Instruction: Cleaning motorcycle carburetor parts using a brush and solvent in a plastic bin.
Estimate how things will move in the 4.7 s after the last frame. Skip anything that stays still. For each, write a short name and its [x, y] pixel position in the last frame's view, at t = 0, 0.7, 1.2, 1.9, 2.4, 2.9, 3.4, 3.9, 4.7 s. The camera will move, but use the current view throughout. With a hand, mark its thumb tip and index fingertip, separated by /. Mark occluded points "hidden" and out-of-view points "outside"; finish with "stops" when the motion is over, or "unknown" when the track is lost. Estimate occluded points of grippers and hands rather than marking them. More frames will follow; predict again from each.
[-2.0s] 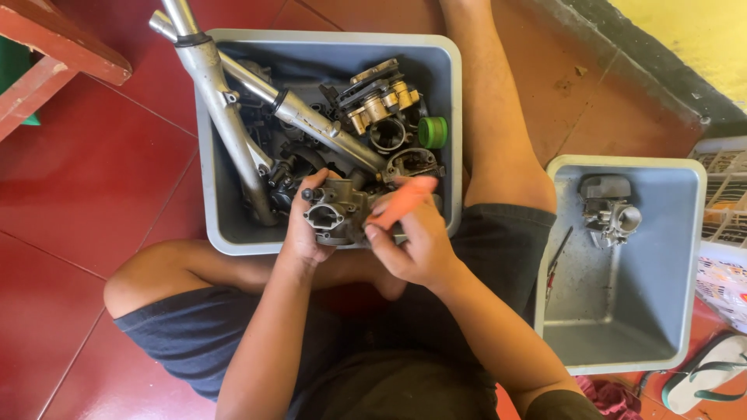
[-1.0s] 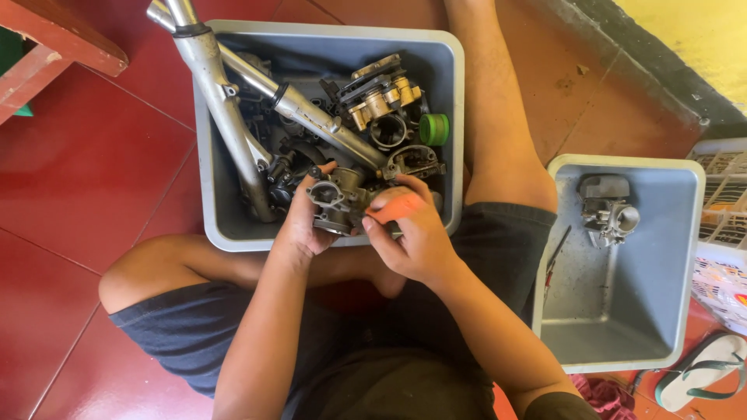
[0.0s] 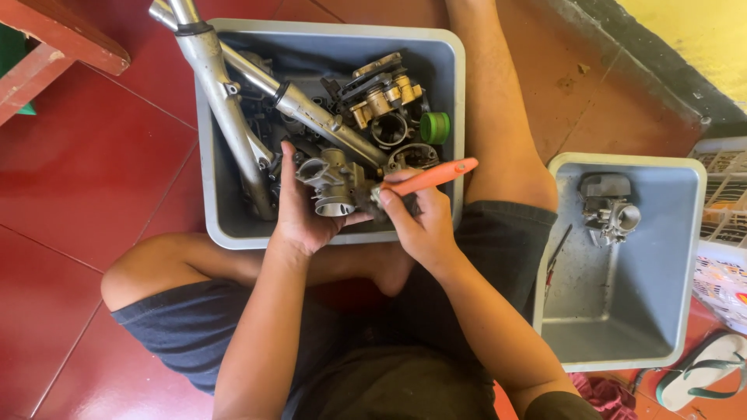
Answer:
orange-handled brush: [416, 182] [412, 188] [391, 227] [415, 199] [401, 199] [419, 205] [415, 196] [418, 190] [402, 186]
left hand: [282, 128]/[343, 155] [307, 149]/[346, 152] [290, 149]/[346, 157] [317, 150]/[354, 170] [308, 154]/[346, 166] [309, 153]/[339, 160] stops
right hand: [381, 198]/[385, 181] [379, 206]/[382, 189] [364, 203]/[368, 195] [380, 195]/[395, 188] [369, 206]/[376, 207] [378, 207]/[386, 195] [383, 200]/[394, 202] [380, 200]/[384, 190] [365, 209]/[372, 202]

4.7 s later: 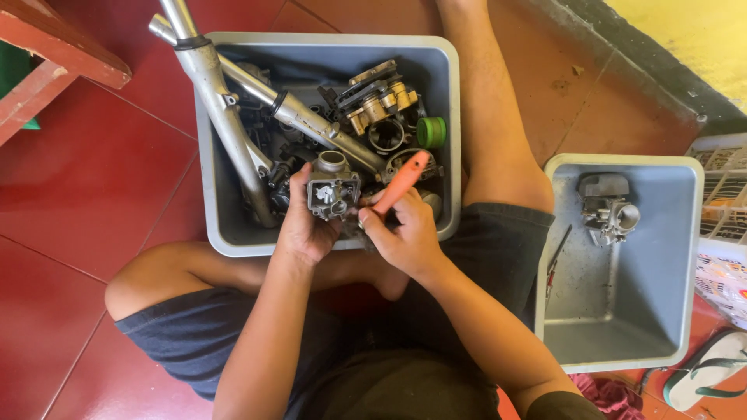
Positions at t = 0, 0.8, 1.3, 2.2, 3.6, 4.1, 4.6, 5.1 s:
grey metal carburetor body: [333, 189] [336, 192] [333, 194] [332, 200] [323, 193] [323, 196] [315, 195] [334, 195]
orange-handled brush: [396, 190] [412, 186] [392, 204] [384, 200] [386, 229] [424, 191] [401, 196] [420, 193]
left hand: [304, 160]/[336, 168] [309, 172]/[326, 170] [291, 173]/[323, 157] [307, 180]/[323, 171] [293, 168]/[325, 165] [292, 171]/[330, 168] [259, 168]/[320, 164] [291, 165]/[336, 155]
right hand: [360, 213]/[367, 206] [373, 196]/[378, 189] [363, 204]/[370, 195] [363, 207]/[367, 201] [352, 222]/[357, 208] [388, 197]/[393, 189] [366, 217]/[370, 212] [382, 202]/[385, 193]

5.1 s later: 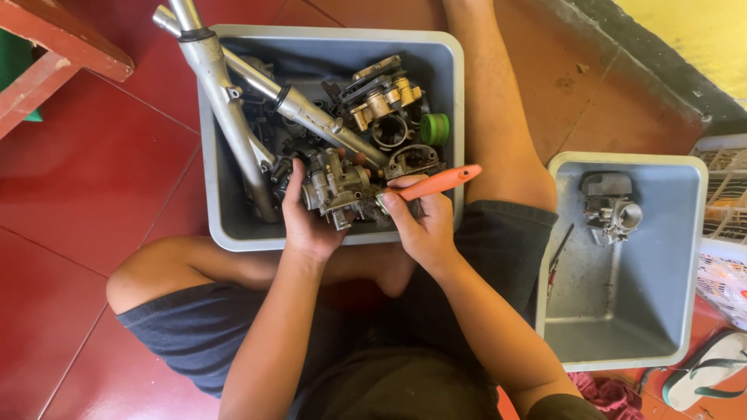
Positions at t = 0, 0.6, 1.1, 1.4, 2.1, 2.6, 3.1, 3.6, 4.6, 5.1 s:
grey metal carburetor body: [336, 189] [341, 201] [340, 203] [341, 206] [337, 210] [332, 204] [342, 204] [351, 208] [341, 204] [344, 205]
orange-handled brush: [423, 188] [410, 204] [410, 213] [418, 206] [447, 191] [455, 189] [420, 205] [428, 192] [414, 200] [437, 197]
left hand: [293, 158]/[338, 149] [316, 188]/[344, 158] [315, 189]/[344, 158] [317, 193]/[350, 162] [311, 195]/[347, 165] [305, 187]/[341, 158] [321, 195]/[346, 160] [349, 212]/[354, 171] [326, 205]/[338, 163] [333, 209]/[340, 165]
right hand: [384, 196]/[387, 188] [372, 206]/[384, 200] [367, 215]/[376, 201] [377, 213]/[383, 200] [403, 197]/[410, 186] [409, 196]/[414, 183] [379, 197]/[388, 184] [385, 201]/[390, 196] [370, 215]/[377, 213] [393, 198]/[397, 188]

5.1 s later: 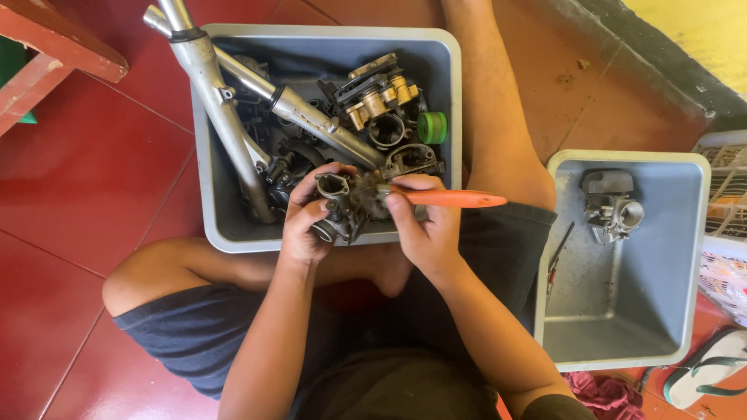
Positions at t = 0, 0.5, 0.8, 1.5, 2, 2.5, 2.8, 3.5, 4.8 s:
grey metal carburetor body: [341, 207] [357, 210] [357, 216] [358, 212] [348, 203] [350, 207] [348, 205] [355, 200] [351, 187]
orange-handled brush: [434, 198] [443, 180] [395, 167] [413, 173] [427, 166] [432, 163] [435, 164] [402, 186] [411, 197]
left hand: [330, 211]/[337, 167] [369, 222]/[367, 192] [370, 225]/[372, 197] [372, 220]/[370, 195] [322, 171]/[350, 155] [333, 173]/[351, 170] [332, 165]/[350, 177] [332, 167]/[345, 195] [326, 162]/[320, 192]
right hand: [390, 200]/[394, 190] [394, 196]/[400, 180] [374, 198]/[379, 193] [377, 192]/[383, 187] [386, 186]/[382, 179] [392, 182]/[389, 176] [399, 176]/[396, 171] [373, 196]/[379, 194] [371, 201]/[376, 194]

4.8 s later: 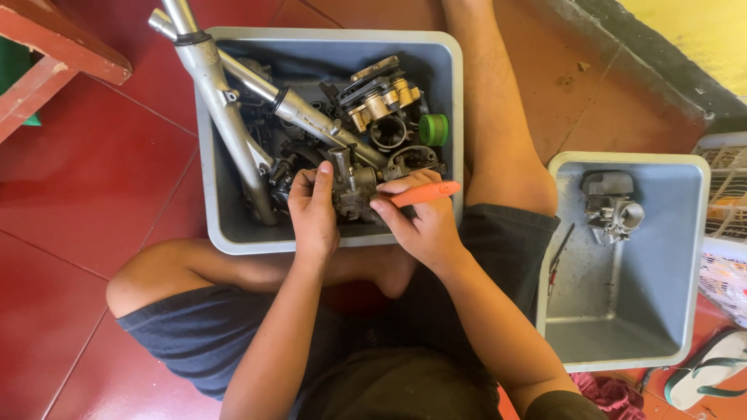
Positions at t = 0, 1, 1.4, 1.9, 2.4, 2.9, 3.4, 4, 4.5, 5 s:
grey metal carburetor body: [354, 187] [351, 185] [339, 180] [341, 176] [339, 160] [342, 158] [343, 159] [356, 164] [359, 163] [356, 170]
orange-handled brush: [413, 196] [419, 208] [416, 209] [412, 230] [398, 217] [405, 206] [408, 194] [431, 166] [433, 153] [424, 155]
grey plastic bin full of motorcycle parts: [330, 140] [330, 140] [330, 140] [333, 146] [324, 147] [315, 148] [314, 144] [319, 129] [320, 127] [318, 134]
left hand: [329, 162]/[322, 192] [324, 153]/[322, 191] [303, 153]/[313, 167] [301, 157]/[303, 163] [298, 147]/[299, 146] [300, 152]/[313, 150] [302, 151]/[310, 147] [317, 148]/[325, 155] [322, 146]/[328, 152] [318, 150]/[328, 161]
right hand: [374, 201]/[379, 193] [377, 207]/[382, 195] [376, 206]/[382, 191] [377, 216]/[377, 200] [369, 204]/[374, 188] [372, 200]/[385, 186] [376, 194]/[390, 179] [396, 176]/[397, 173] [403, 160]/[393, 171] [394, 164]/[391, 172]

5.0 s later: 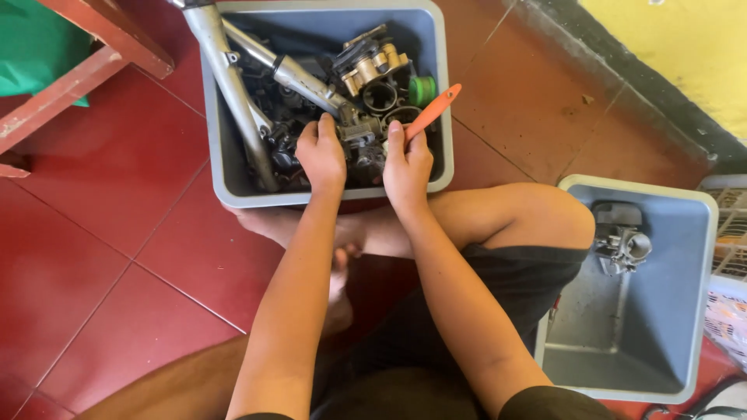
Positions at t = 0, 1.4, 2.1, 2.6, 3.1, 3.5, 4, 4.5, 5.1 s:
grey metal carburetor body: [361, 142] [358, 156] [360, 165] [358, 162] [357, 153] [351, 149] [346, 157] [339, 151] [333, 147]
orange-handled brush: [423, 120] [407, 130] [409, 131] [409, 129] [425, 126] [433, 134] [435, 139] [414, 146] [415, 142]
left hand: [326, 117]/[336, 133] [331, 128]/[337, 141] [337, 134]/[340, 146] [337, 132]/[340, 143] [332, 124]/[338, 134] [323, 121]/[330, 130] [323, 117]/[335, 131] [327, 121]/[328, 124] [320, 116]/[337, 128]
right hand: [393, 126]/[392, 139] [381, 141]/[384, 156] [381, 147]/[386, 164] [381, 144]/[383, 162] [393, 130]/[386, 138] [394, 134]/[408, 129] [389, 151]/[392, 143] [379, 144]/[392, 138] [381, 137]/[389, 137]

